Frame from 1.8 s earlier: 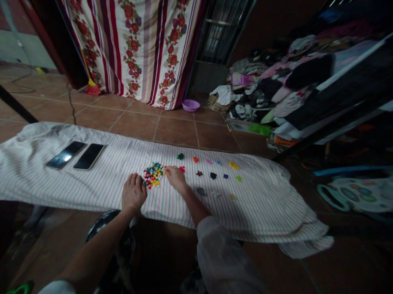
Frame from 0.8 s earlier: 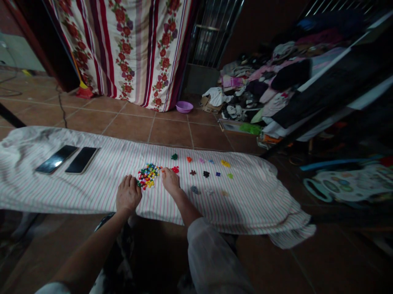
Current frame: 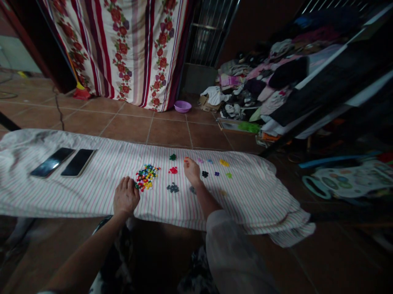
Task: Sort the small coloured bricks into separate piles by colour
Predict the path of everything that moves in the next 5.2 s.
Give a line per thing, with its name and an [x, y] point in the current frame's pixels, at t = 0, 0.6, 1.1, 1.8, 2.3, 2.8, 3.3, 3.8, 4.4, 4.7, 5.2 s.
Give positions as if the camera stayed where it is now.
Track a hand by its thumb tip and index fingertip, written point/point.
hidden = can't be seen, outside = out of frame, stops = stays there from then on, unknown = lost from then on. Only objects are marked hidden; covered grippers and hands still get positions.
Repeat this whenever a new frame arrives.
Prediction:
small orange brick: [159, 168] [159, 168] [159, 168] [159, 168] [159, 168] [158, 169] [158, 168] [166, 163] [189, 161] [193, 161] [193, 161]
right hand: [186, 164]/[182, 161] [193, 161]/[190, 160] [194, 162]/[190, 160] [183, 161]/[178, 159] [162, 169]/[158, 168] [162, 170]/[159, 170] [161, 170]/[157, 169] [166, 165]/[164, 165] [189, 162]/[188, 160] [194, 162]/[191, 161] [193, 163]/[190, 161]

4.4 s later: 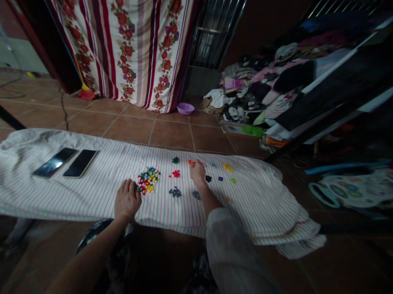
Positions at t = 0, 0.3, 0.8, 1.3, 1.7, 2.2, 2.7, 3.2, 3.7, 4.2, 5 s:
small dark blue brick: hidden hidden hidden hidden hidden [159, 172] [175, 169] [221, 176] [222, 179] [222, 179] hidden
right hand: [192, 165]/[190, 163] [197, 166]/[194, 165] [196, 166]/[193, 165] [174, 168]/[170, 166] [162, 174]/[158, 173] [163, 174]/[160, 174] [176, 172]/[174, 170] [222, 179]/[220, 177] [227, 183]/[222, 179] [226, 183]/[222, 180] [187, 179]/[183, 179]

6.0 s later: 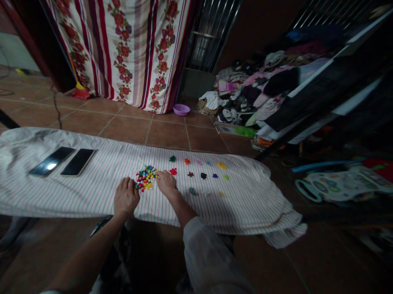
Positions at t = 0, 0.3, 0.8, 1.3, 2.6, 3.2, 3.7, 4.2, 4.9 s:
small yellow brick: [157, 176] [157, 177] [158, 178] [160, 176] [226, 169] [223, 168] hidden hidden hidden
right hand: [159, 177]/[156, 176] [159, 177]/[158, 176] [160, 179]/[158, 179] [161, 177]/[160, 178] [229, 171]/[226, 170] [227, 171]/[224, 169] [225, 168]/[221, 165] [166, 183]/[162, 179] [154, 182]/[153, 180]

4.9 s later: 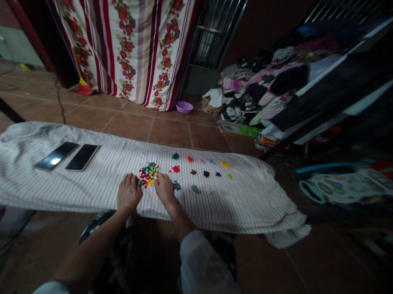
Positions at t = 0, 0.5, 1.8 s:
small white brick: [156, 178] [157, 178] [205, 188]
right hand: [157, 179]/[156, 176] [158, 179]/[157, 178] [206, 191]/[204, 188]

